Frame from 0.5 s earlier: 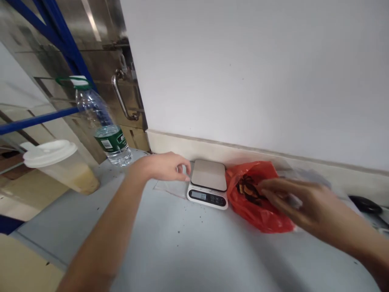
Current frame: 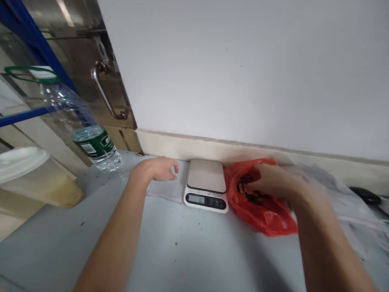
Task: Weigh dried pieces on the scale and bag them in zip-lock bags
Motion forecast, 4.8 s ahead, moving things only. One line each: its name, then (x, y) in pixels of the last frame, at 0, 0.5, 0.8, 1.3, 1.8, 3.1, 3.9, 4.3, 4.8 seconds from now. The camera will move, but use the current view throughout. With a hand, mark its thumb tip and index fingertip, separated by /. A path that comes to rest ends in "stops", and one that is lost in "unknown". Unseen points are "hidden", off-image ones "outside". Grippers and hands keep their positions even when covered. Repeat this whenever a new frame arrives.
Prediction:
bunch of dark and tan dried pieces: hidden hidden hidden hidden (245, 176) (245, 158) (206, 173) stops
left hand: (174, 177)/(175, 176) (235, 202)/(244, 198) (229, 195)/(231, 205) (241, 211)/(239, 207) (196, 182)/(193, 166) (195, 180)/(195, 164) (186, 179)/(189, 165) (177, 176)/(180, 161) (181, 182)/(179, 181)

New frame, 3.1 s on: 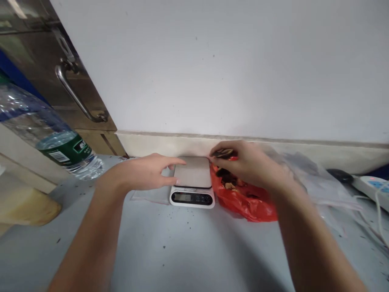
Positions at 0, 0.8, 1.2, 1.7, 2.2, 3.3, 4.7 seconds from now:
clear zip-lock bag: (151, 195) (151, 195) (151, 195) (151, 195) (151, 195) (150, 170) (156, 181)
bunch of dark and tan dried pieces: (224, 153) (187, 172) stops
left hand: (180, 181)/(181, 164) (172, 180)/(176, 165) (163, 177)/(166, 162) (167, 184)/(166, 182) (166, 183)/(167, 183) (152, 172)/(151, 164) (158, 182)/(161, 175)
right hand: (218, 163)/(208, 163) (234, 180)/(231, 183) (237, 178)/(231, 183) (194, 169)/(187, 172) (239, 181)/(235, 187) unknown

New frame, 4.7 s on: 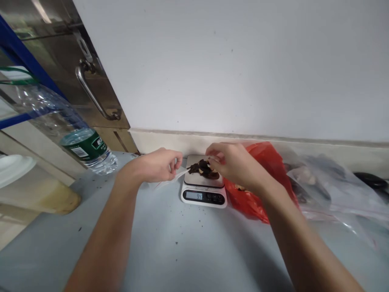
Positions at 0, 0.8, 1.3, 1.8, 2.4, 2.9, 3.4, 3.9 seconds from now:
clear zip-lock bag: (169, 178) (184, 157) (165, 164) (168, 166) (178, 169) (187, 167) (170, 159) (180, 168)
left hand: (171, 179)/(174, 172) (199, 180)/(197, 134) (171, 177)/(171, 156) (174, 180)/(173, 159) (186, 185)/(187, 164) (201, 182)/(203, 159) (183, 168)/(178, 142) (193, 181)/(190, 156)
right hand: (213, 160)/(204, 161) (189, 155)/(200, 161) (219, 148)/(219, 153) (211, 177)/(202, 158) (219, 169)/(208, 171) (202, 162)/(191, 160) (196, 176)/(191, 164) (208, 162)/(205, 167)

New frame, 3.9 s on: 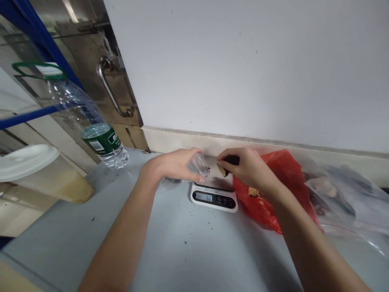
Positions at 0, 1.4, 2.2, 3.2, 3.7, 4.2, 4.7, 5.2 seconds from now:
clear zip-lock bag: (192, 168) (188, 167) (224, 172) (216, 171) (213, 168) (297, 175) (365, 181) (376, 188)
bunch of dark and tan dried pieces: (227, 164) (173, 182) (231, 187) (214, 182) (208, 172) (306, 170) (375, 169) (364, 170)
left hand: (205, 182)/(201, 157) (204, 177)/(203, 148) (216, 149)/(214, 150) (202, 150)/(194, 157) (220, 149)/(217, 153) (324, 185)/(328, 194) (349, 209)/(325, 201) (247, 177)/(251, 177)
right hand: (220, 164)/(218, 169) (215, 157)/(211, 149) (230, 156)/(238, 151) (248, 159)/(251, 168) (240, 184)/(228, 149) unknown

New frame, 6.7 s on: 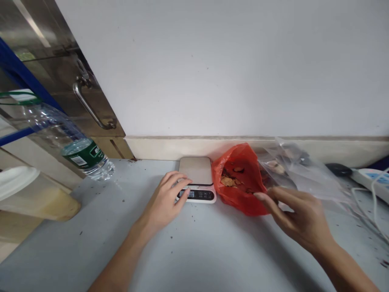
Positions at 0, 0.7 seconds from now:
right hand: (257, 190)/(260, 205) (254, 191)/(243, 190)

